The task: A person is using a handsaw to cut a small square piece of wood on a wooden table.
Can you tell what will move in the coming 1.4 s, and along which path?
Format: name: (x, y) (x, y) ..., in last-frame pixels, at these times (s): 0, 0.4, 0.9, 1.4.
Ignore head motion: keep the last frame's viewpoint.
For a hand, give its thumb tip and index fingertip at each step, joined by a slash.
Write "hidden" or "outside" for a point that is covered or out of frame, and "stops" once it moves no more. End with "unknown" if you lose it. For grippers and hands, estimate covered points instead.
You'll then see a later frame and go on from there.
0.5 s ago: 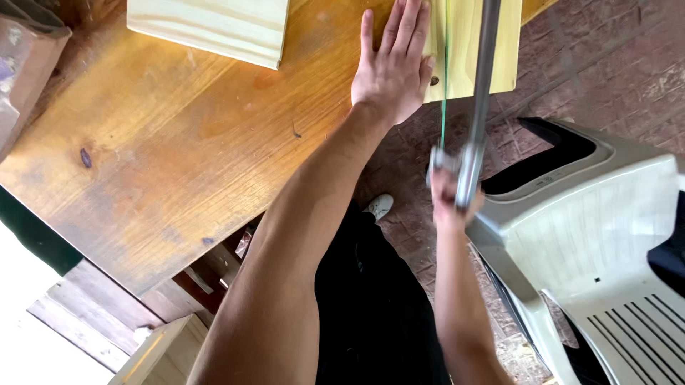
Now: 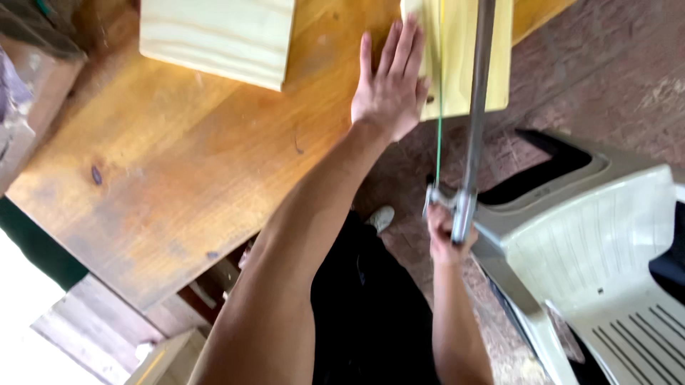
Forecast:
metal-framed handsaw with green blade: (475, 134) (470, 136) (469, 125) (489, 130)
right hand: (435, 227)/(442, 231) (466, 218)/(447, 219) (457, 207)/(442, 203) (442, 224)/(465, 209)

